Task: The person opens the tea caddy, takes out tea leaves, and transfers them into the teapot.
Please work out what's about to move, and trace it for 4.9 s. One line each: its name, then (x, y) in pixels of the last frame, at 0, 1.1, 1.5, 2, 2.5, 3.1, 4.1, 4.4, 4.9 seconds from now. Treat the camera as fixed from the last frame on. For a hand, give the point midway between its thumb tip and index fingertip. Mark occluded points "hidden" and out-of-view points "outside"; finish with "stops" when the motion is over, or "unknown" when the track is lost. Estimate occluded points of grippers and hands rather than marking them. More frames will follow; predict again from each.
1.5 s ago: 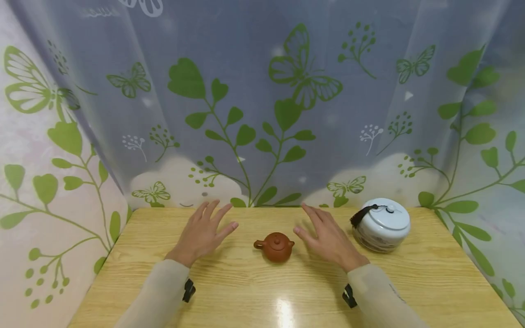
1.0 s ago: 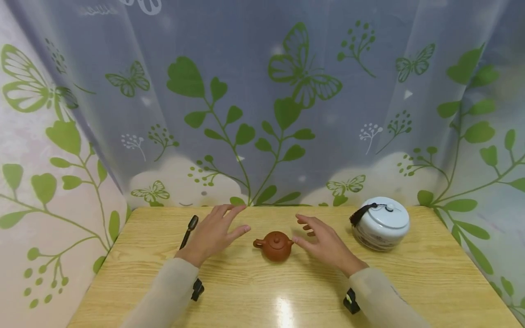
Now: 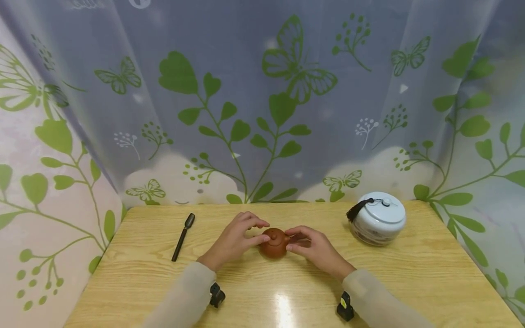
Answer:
small brown clay teapot lid: (275, 237) (275, 237) (275, 238) (277, 252) (279, 272) (279, 286) stops
left hand: (269, 230) (277, 233) (278, 236) (280, 250) (281, 268) (281, 279) (284, 265) (287, 254) (299, 238)
right hand: (284, 235) (284, 235) (285, 235) (284, 235) (284, 235) (284, 235) (295, 230) (309, 230) (341, 235)

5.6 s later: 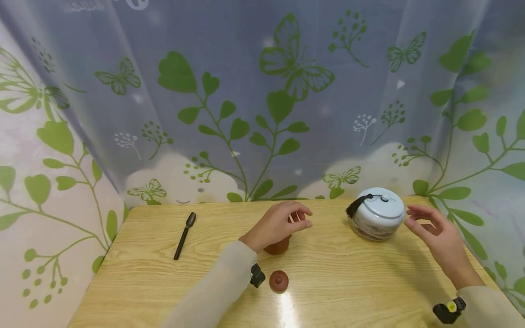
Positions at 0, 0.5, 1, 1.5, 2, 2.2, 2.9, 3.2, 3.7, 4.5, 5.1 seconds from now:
white ceramic tea caddy: (377, 218) (377, 218) (376, 217) (374, 219) (364, 226) (359, 228) stops
white caddy lid with dark tassel: (382, 202) (382, 202) (382, 202) (379, 204) (369, 212) (365, 215) (363, 216) (363, 216) stops
left hand: (310, 218) (320, 212) (325, 211) (341, 210) (353, 209) (356, 209) (363, 211) stops
right hand: (399, 212) (395, 202) (382, 203) (378, 206) (368, 212) (363, 214) (359, 214) (358, 213) (359, 214) stops

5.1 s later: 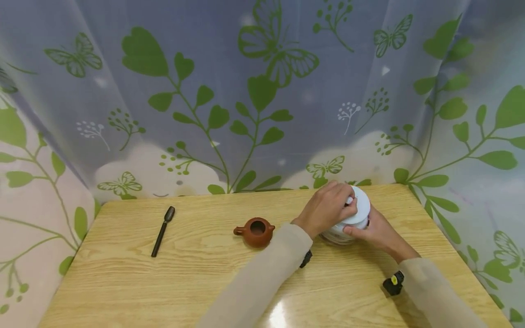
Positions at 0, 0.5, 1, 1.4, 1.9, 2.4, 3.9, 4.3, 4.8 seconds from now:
white caddy lid with dark tassel: (350, 205) (356, 209) (349, 224) (341, 239) (336, 262) (332, 274) stops
left hand: (349, 198) (355, 203) (348, 218) (340, 234) (336, 256) (333, 269) (298, 240) (253, 221) (210, 217)

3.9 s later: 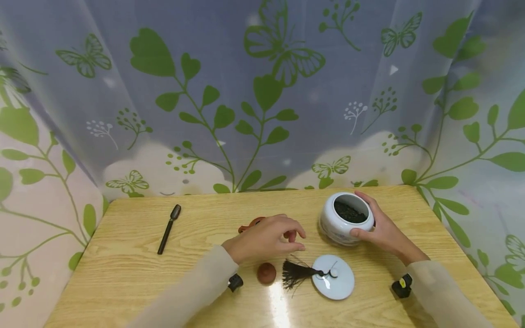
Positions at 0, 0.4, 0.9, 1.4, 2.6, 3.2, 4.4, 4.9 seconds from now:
black tea scoop: (169, 229) (169, 229) (169, 229) (169, 229) (177, 227) (180, 234) (190, 214) (221, 204)
left hand: (302, 241) (257, 220) (215, 216) (187, 225) (175, 233) (172, 235) (180, 209) (209, 198)

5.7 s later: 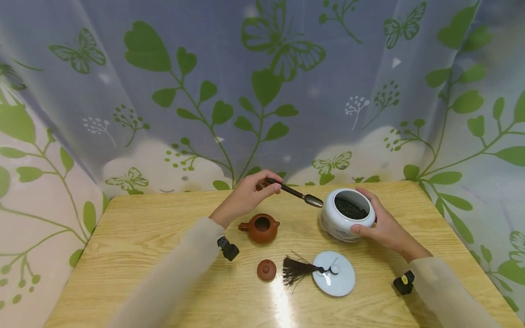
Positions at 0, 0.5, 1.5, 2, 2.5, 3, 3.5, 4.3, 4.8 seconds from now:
black tea scoop: (295, 192) (322, 190) (336, 198) (339, 201) (336, 199) (332, 196) (327, 192) (300, 184) (272, 182)
left hand: (281, 184) (309, 182) (332, 194) (336, 200) (331, 195) (321, 190) (312, 185) (283, 177) (256, 178)

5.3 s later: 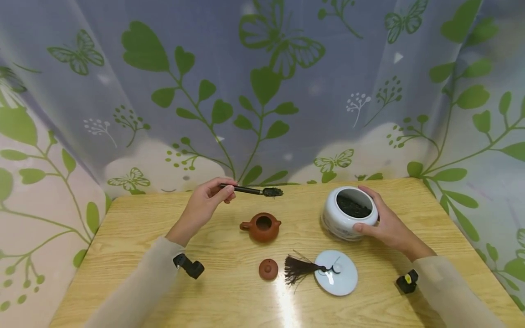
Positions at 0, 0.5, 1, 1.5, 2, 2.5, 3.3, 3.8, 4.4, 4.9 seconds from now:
black tea scoop: (251, 190) (238, 203) (237, 213) (240, 215) (242, 213) (243, 212) (242, 210) (245, 201) (290, 193) (323, 196)
left hand: (238, 186) (226, 197) (226, 206) (230, 207) (233, 206) (236, 208) (232, 202) (233, 195) (273, 187) (307, 188)

